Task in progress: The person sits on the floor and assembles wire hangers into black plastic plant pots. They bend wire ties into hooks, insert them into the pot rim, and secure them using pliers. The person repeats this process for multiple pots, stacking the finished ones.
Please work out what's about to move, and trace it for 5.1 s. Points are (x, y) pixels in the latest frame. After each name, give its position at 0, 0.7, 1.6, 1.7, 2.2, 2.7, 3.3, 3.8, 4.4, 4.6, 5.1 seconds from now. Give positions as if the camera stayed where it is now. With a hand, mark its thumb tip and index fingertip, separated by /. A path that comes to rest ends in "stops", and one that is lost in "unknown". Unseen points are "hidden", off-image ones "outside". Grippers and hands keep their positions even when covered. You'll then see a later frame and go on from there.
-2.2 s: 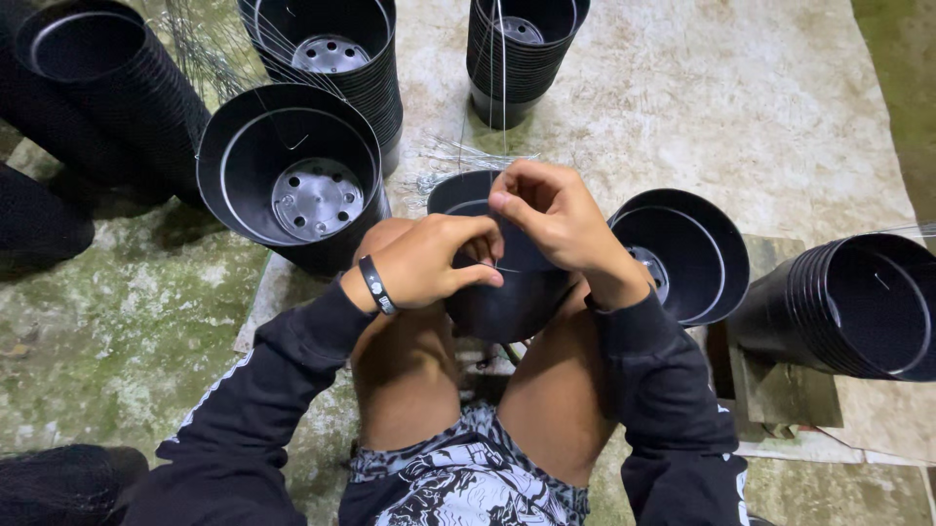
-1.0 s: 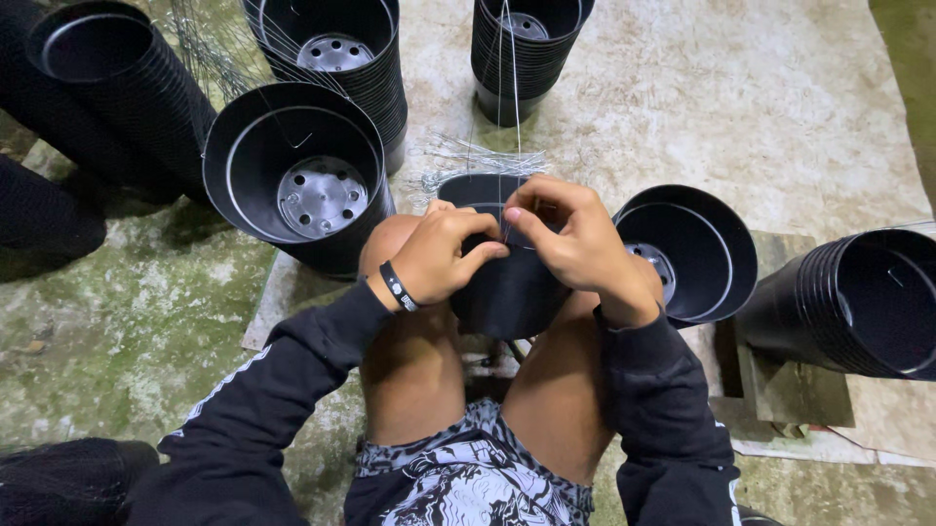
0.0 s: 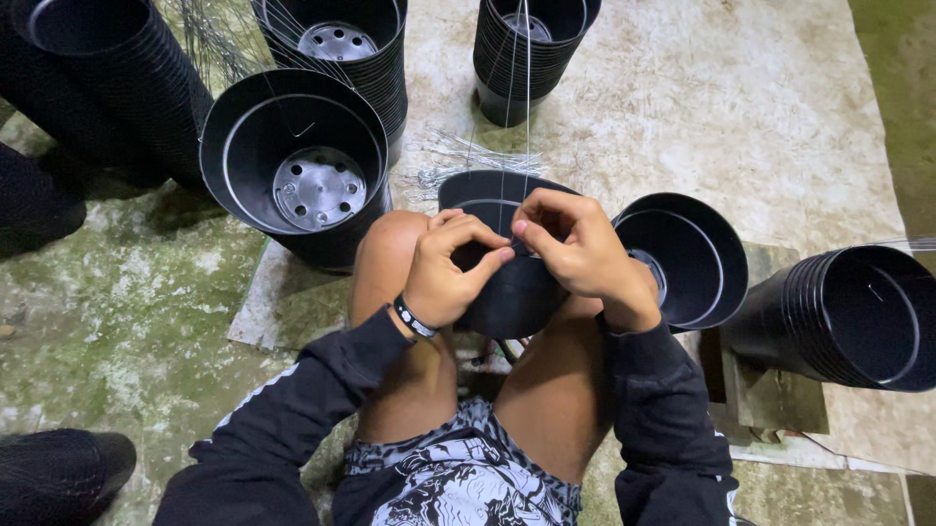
black plastic plant pot: (512, 260) (520, 267) (524, 265) (524, 264) (525, 270) (520, 271) (522, 261) (521, 262) (520, 278) (529, 263) (548, 345)
metal wire hanger: (524, 110) (524, 112) (526, 136) (526, 135) (524, 135) (520, 136) (518, 137) (519, 143) (516, 156) (510, 154) (539, 184)
left hand: (507, 255)/(498, 251) (505, 261)/(509, 246) (524, 262)/(523, 254) (524, 262)/(523, 256) (519, 272)/(518, 264) (519, 266)/(517, 255) (515, 262)/(513, 254) (513, 267)/(511, 260) (485, 302)/(473, 249) (484, 307)/(457, 268) (445, 292)/(474, 246)
right hand: (515, 226)/(519, 232) (520, 231)/(518, 233) (531, 283)/(535, 271) (534, 280)/(533, 272) (524, 275)/(525, 280) (530, 275)/(537, 268) (509, 283)/(522, 269) (507, 286)/(513, 280) (526, 286)/(532, 285) (519, 301)/(526, 293) (649, 424)/(645, 408)

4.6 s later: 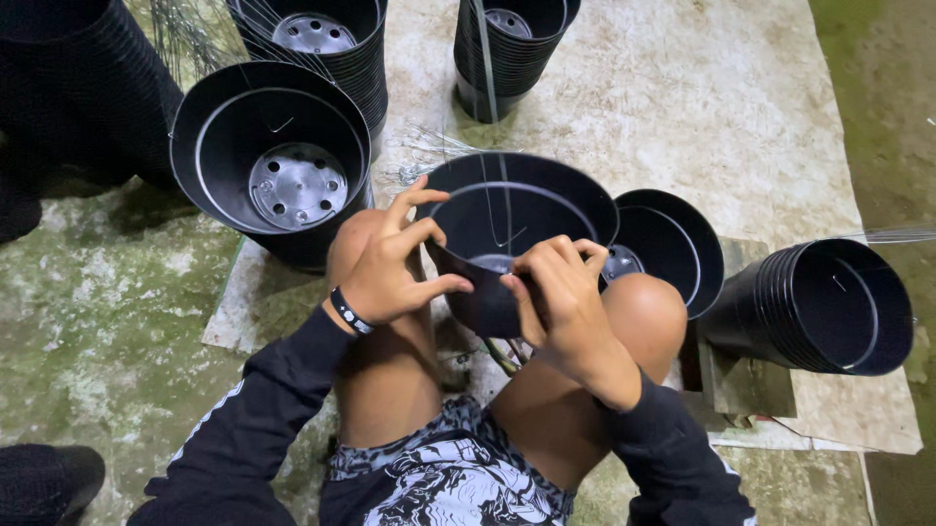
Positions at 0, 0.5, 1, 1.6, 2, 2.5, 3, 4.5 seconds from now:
black plastic plant pot: (515, 241) (534, 327) (544, 312) (559, 309) outside outside (926, 293) (888, 311)
metal wire hanger: (494, 124) (528, 157) (586, 101) (827, 118) outside outside outside outside
metal wire hanger: hidden hidden hidden hidden (657, 230) (657, 230) (657, 230) (523, 220)
left hand: (468, 289)/(439, 248) (429, 270)/(457, 223) (557, 78)/(562, 113) (668, 95)/(672, 120) (540, 167)/(539, 162) (518, 225)/(497, 212) (510, 227)/(492, 212) (525, 235)/(528, 231)
right hand: (505, 280)/(513, 271) (638, 402)/(634, 386) (580, 394)/(560, 366) (592, 409)/(577, 383) (894, 350)/(919, 308) (887, 311)/(914, 293) (853, 299)/(864, 304) (684, 214)/(695, 204)

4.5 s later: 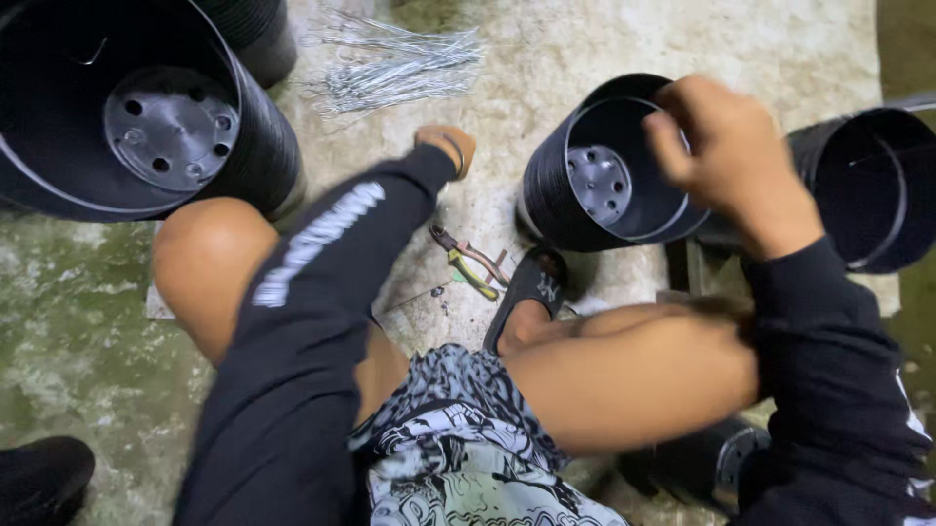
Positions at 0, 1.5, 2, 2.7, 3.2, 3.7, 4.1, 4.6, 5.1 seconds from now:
metal wire hanger: (439, 153) (470, 91) (475, 103) (475, 135) (469, 137) (467, 138) (459, 139) (434, 145) (390, 141)
left hand: (456, 162)/(460, 154) (532, 125)/(531, 134) (538, 129)/(548, 143) (513, 112)/(525, 133) (504, 104)/(512, 121) (482, 84)/(491, 100) (479, 91)/(473, 100) (457, 83)/(454, 93) (404, 68)/(406, 75)
right hand: (657, 124)/(672, 106) (565, 157)/(557, 165) (551, 193)/(548, 179) (537, 211)/(546, 198) (534, 227)/(545, 200) (531, 214)/(547, 184) (533, 220)/(549, 190) (532, 248)/(543, 225) (552, 260)/(566, 236)

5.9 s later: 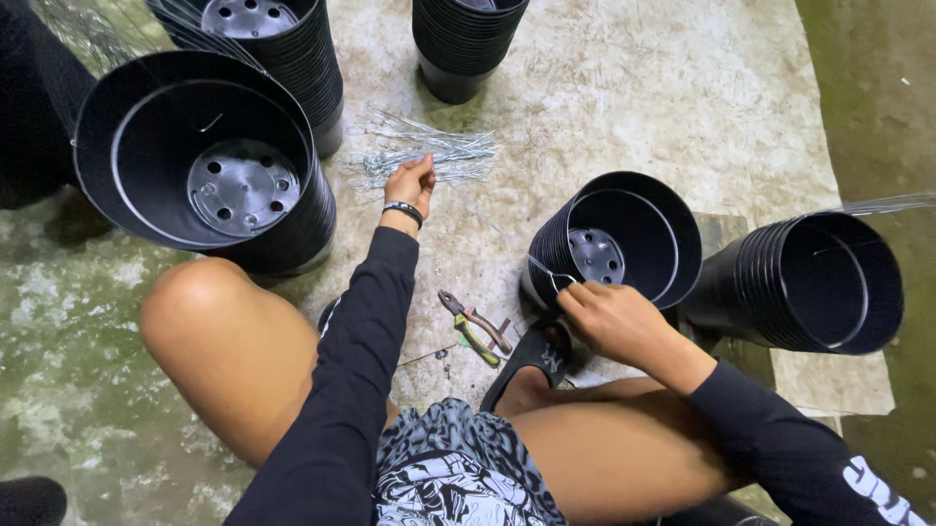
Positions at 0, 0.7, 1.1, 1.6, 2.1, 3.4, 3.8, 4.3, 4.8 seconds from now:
metal wire hanger: (456, 197) (457, 215) (517, 261) (512, 272) (526, 243) (434, 305) stops
left hand: (434, 145)/(424, 149) (450, 146)/(441, 149) (548, 243)/(534, 237) (548, 253)/(539, 246) (543, 229)/(540, 229) (444, 293)/(441, 294) stops
right hand: (574, 323)/(571, 307) (540, 337)/(525, 310) (555, 245)/(556, 228) (557, 246)/(559, 241) (550, 223)/(556, 223) (455, 335)/(455, 330) (456, 338)/(446, 335) (448, 332)/(438, 323) (449, 330)/(442, 321)

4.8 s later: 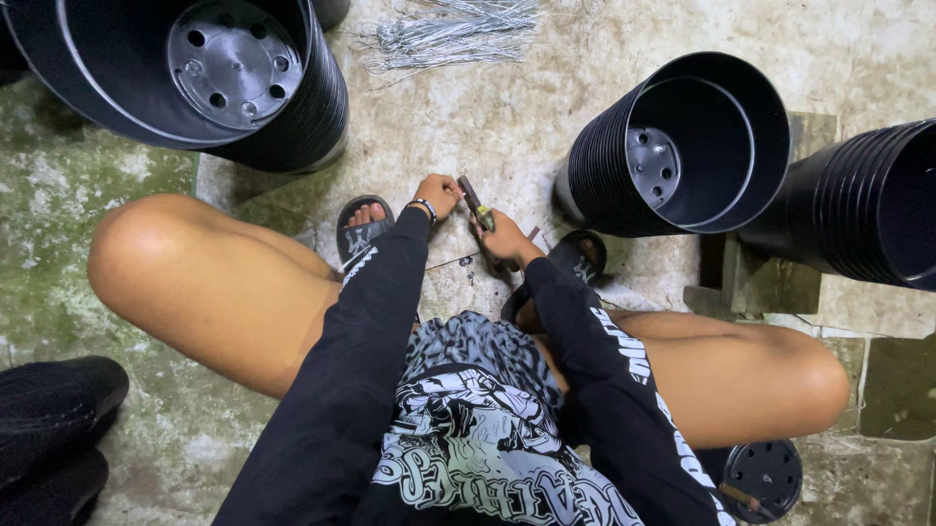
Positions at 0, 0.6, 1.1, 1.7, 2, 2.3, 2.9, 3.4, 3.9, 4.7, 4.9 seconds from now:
yellow-handled pliers: (483, 215) (482, 218) (482, 214) (480, 217) (483, 218) (484, 216) (470, 217) (462, 215) (465, 214) (477, 201) (486, 204)
left hand: (468, 188)/(468, 188) (468, 190)/(468, 189) (470, 190)/(474, 192) (463, 193)/(468, 194) (467, 192)/(470, 195) (470, 189)/(474, 193) (466, 187)/(467, 189) (460, 187)/(462, 189) (458, 189)/(459, 191) (442, 181)/(445, 181) (445, 185)/(450, 185)
right hand: (475, 225)/(468, 216) (465, 222)/(462, 219) (464, 223)/(468, 224) (461, 221)/(470, 220) (466, 218)/(473, 219) (469, 218)/(476, 219) (460, 215)/(470, 215) (460, 212)/(469, 209) (462, 210)/(463, 213) (488, 204)/(496, 161) (492, 198)/(495, 164)

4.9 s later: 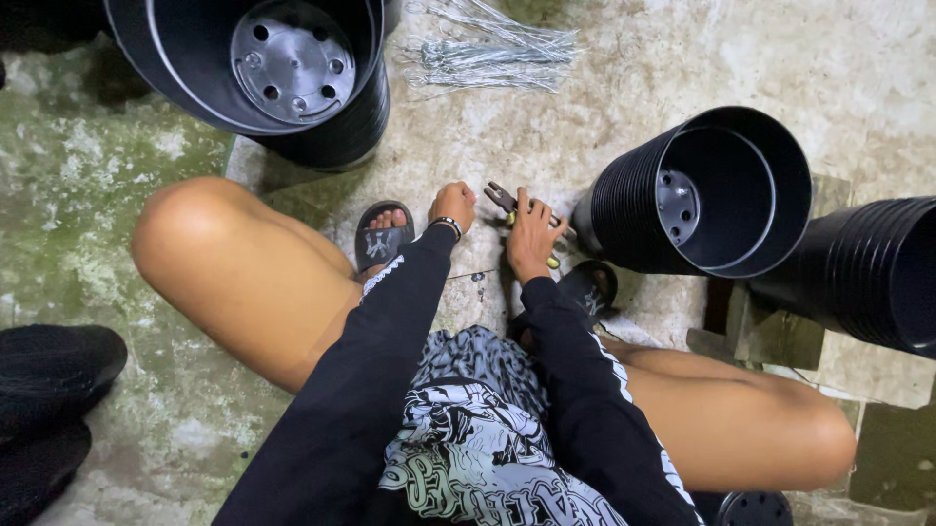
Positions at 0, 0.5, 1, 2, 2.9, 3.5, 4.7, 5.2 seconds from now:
metal wire hanger: (471, 209) (474, 212) (474, 214) (498, 203) (541, 191) (558, 204) (559, 200) (559, 210)
yellow-handled pliers: (516, 215) (519, 222) (519, 225) (519, 271) stops
left hand: (470, 195)/(474, 196) (475, 196)/(473, 198) (476, 200)/(475, 200) (514, 197)/(510, 193) (609, 188)/(605, 183) (626, 196)/(623, 193) (623, 195)/(618, 192) (626, 213)/(620, 210)
right hand: (515, 212)/(522, 179) (522, 213)/(526, 202) (524, 217)/(525, 210) (502, 194)/(502, 194) (629, 194)/(638, 196) (647, 210)/(644, 203) (654, 196)/(660, 205) (659, 198)/(647, 219)

